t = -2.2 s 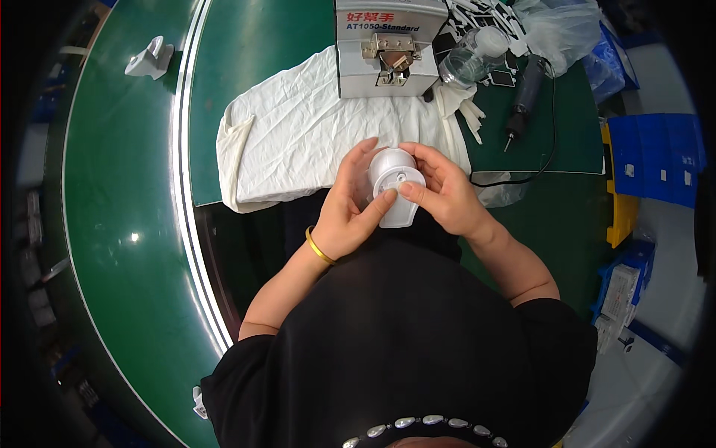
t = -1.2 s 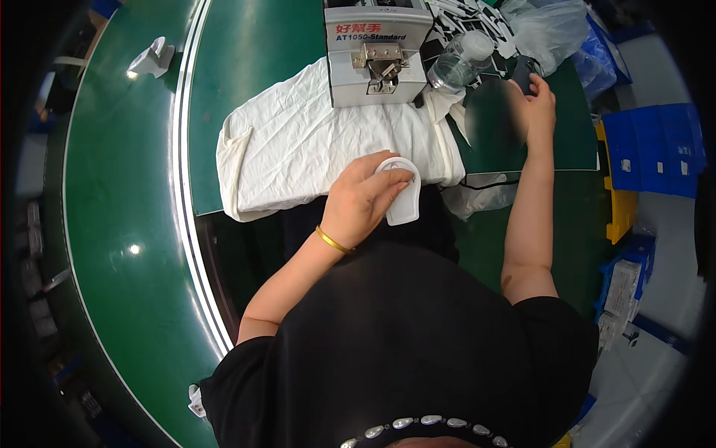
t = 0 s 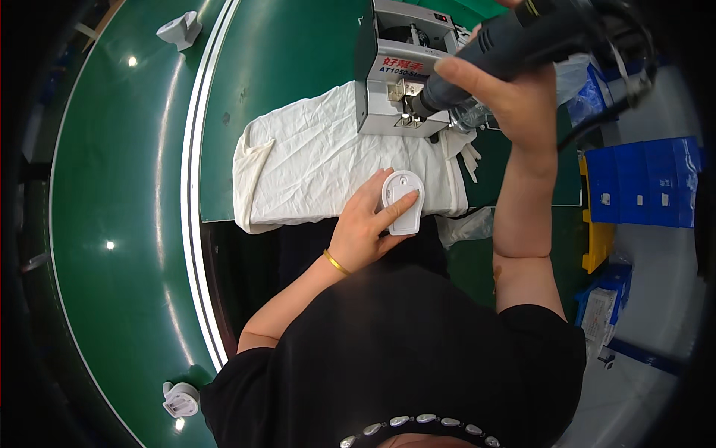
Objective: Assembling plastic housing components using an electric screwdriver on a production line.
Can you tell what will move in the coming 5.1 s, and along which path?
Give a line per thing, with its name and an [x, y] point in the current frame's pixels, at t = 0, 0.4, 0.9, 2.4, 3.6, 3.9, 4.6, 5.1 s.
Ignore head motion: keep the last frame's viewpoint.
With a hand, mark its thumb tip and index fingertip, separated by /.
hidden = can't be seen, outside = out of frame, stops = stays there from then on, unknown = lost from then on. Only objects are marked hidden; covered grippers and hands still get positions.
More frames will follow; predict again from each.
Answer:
white plastic housing: [402, 202] [403, 203] [405, 204] [410, 206] [401, 203] [396, 196] [374, 187] [141, 140]
black electric screwdriver: [509, 47] [526, 103] [524, 148] [490, 137] [517, 139] [520, 141] [526, 141] [526, 141]
left hand: [404, 233]/[417, 197] [404, 232]/[417, 196] [404, 233]/[418, 195] [407, 234]/[418, 196] [406, 232]/[381, 167] [407, 233]/[363, 154] [347, 198]/[341, 166] [166, 142]/[145, 154]
right hand: [453, 49]/outside [480, 92]/[488, 48] [474, 144]/[492, 92] [445, 144]/[466, 95] [513, 118]/[514, 120] [516, 127]/[522, 122] [390, 214]/[384, 172] [373, 180]/[375, 170]

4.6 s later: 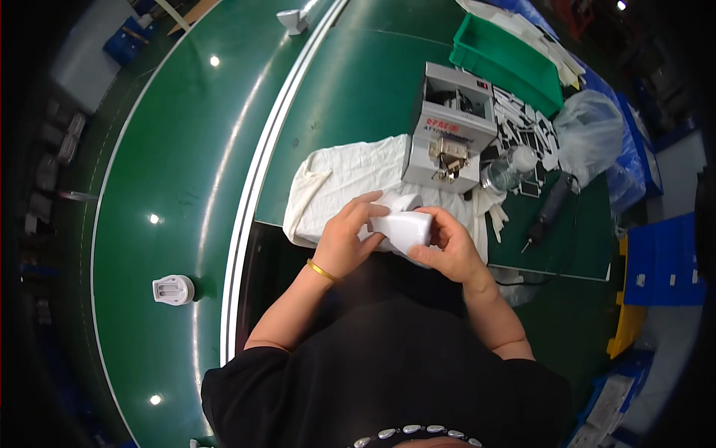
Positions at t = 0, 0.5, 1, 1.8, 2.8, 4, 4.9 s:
white plastic housing: [401, 224] [223, 137] [252, 118] stops
white plastic housing: [173, 290] [173, 290] [187, 274] [428, 221] [434, 247] stops
left hand: [380, 232]/[380, 204] [238, 147]/[217, 151] [189, 278]/[165, 254] [422, 247]/[409, 191] [432, 286]/[424, 213] [435, 284]/[428, 213] [438, 284]/[431, 211]
right hand: [411, 251]/[414, 216] [407, 223]/[410, 215] [410, 217]/[412, 211] [445, 229]/[449, 191] [525, 187]/[528, 187] [443, 244]/[445, 218] [441, 250]/[438, 226]

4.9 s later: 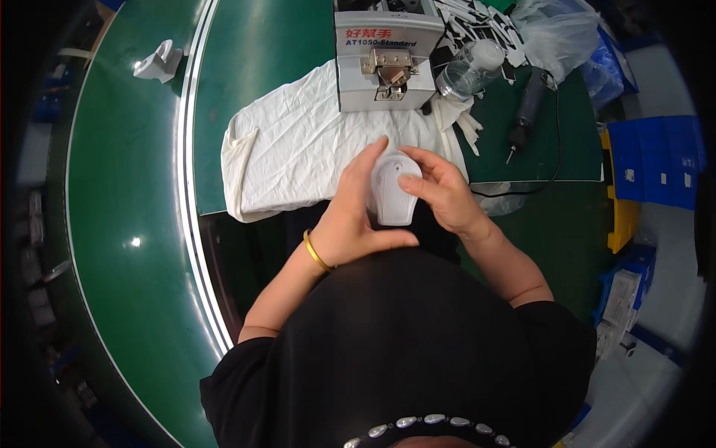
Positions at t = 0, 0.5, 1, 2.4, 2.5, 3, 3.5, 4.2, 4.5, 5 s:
white plastic housing: [394, 188] [401, 182] [385, 183] [384, 169] [380, 172] [364, 181] [361, 181] [355, 185] [366, 198] [382, 210]
black electric screwdriver: [528, 109] [528, 110] [555, 106] [408, 51] [419, 54] [509, 142] [515, 150] [514, 147] [513, 141] [542, 114]
left hand: [406, 222]/[379, 139] [412, 219]/[384, 142] [410, 217]/[407, 164] [413, 221]/[417, 175] [412, 219]/[415, 175] [413, 218]/[414, 173] [417, 219]/[419, 174] [416, 220]/[416, 176] [413, 216]/[414, 173] [410, 213]/[401, 160]
right hand: [403, 180]/[395, 149] [529, 95]/[542, 98] [575, 93]/[569, 56] outside outside [440, 140]/[473, 51] [437, 148]/[459, 72] [433, 140]/[459, 74] [428, 149]/[452, 76] [535, 88]/[545, 90]

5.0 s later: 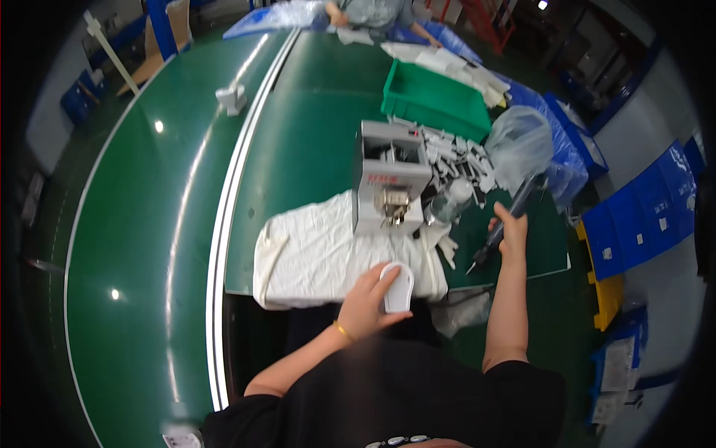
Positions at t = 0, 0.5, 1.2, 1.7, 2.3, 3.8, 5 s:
white plastic housing: [396, 288] [408, 286] [395, 273] [336, 265] [245, 118] stops
white plastic housing: [181, 436] [181, 436] [181, 436] [181, 436] [181, 436] [466, 260] [439, 271]
black electric screwdriver: [506, 222] [490, 213] [501, 221] stops
left hand: [407, 314]/[400, 269] [406, 309]/[396, 262] [365, 270]/[346, 235] [317, 269]/[314, 237] [203, 232]/[179, 223] [393, 297]/[388, 265] [403, 311]/[382, 297]
right hand: [497, 203]/[506, 202] [483, 200]/[488, 202] [390, 296]/[392, 262] [349, 297]/[347, 252] [350, 277]/[352, 260] [443, 237]/[407, 234] [435, 240]/[401, 240]

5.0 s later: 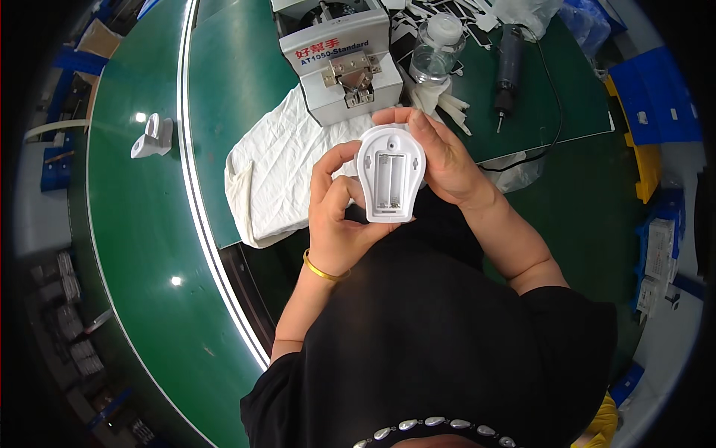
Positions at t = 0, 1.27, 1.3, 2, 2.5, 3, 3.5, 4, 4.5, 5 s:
white plastic housing: [390, 174] [405, 173] [406, 174] [406, 169] [403, 167] [406, 169] [400, 173] [393, 173] [387, 178] [381, 175]
white battery cover: hidden hidden hidden hidden hidden hidden [441, 19] [473, 49] [452, 104] [454, 94]
clear bottle with white cap: [435, 50] [416, 43] stops
left hand: [402, 212]/[365, 203] [403, 206]/[365, 142] [403, 206]/[368, 145] [401, 206]/[384, 163] [405, 208]/[386, 155] [406, 208]/[388, 160] [411, 204]/[390, 156] [411, 204]/[389, 152] [412, 206]/[381, 149] [412, 207]/[370, 142]
right hand: [415, 110]/[375, 120] [419, 73]/[432, 46] [425, 69]/[434, 44] [371, 7]/outside [409, 13]/[411, 6] [429, 5]/outside [450, 25]/[448, 18] [481, 53]/[474, 69] [440, 120]/[451, 92] [452, 102]/[459, 83]

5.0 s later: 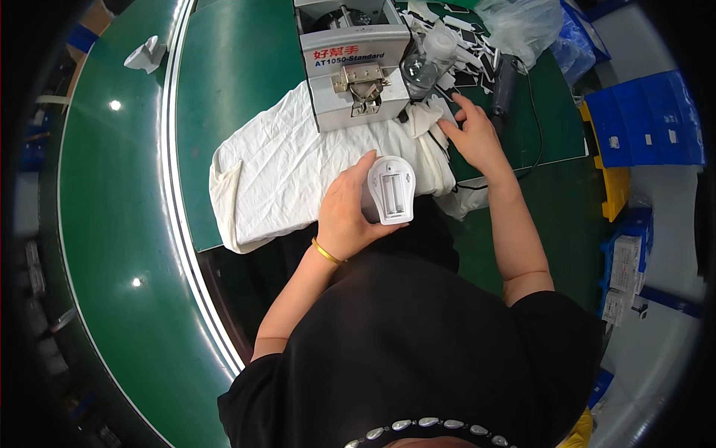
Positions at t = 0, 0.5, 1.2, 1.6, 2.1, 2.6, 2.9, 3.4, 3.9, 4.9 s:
white plastic housing: [390, 190] [392, 193] [391, 192] [393, 192] [392, 207] [391, 195] stops
black electric screwdriver: [503, 92] [503, 92] [503, 92] [503, 92] [503, 92] [503, 92] [505, 90] [535, 90] [400, 4] [468, 140]
white battery cover: [445, 114] [452, 106] [399, 196] [396, 197] [397, 219] [391, 201] stops
left hand: [400, 222]/[367, 154] [401, 224]/[370, 156] [402, 220]/[373, 154] [400, 219]/[375, 156] [394, 225]/[353, 162] [409, 236]/[369, 157] [400, 226]/[383, 168] [402, 224]/[400, 179] stops
right hand: [443, 122]/[451, 104] [459, 119]/[464, 91] [402, 187]/[395, 167] [404, 183]/[394, 152] [403, 207]/[391, 168] [398, 188]/[387, 157] [495, 88]/[518, 81] [544, 89]/[538, 42] [377, 28]/outside [434, 136]/[443, 55]

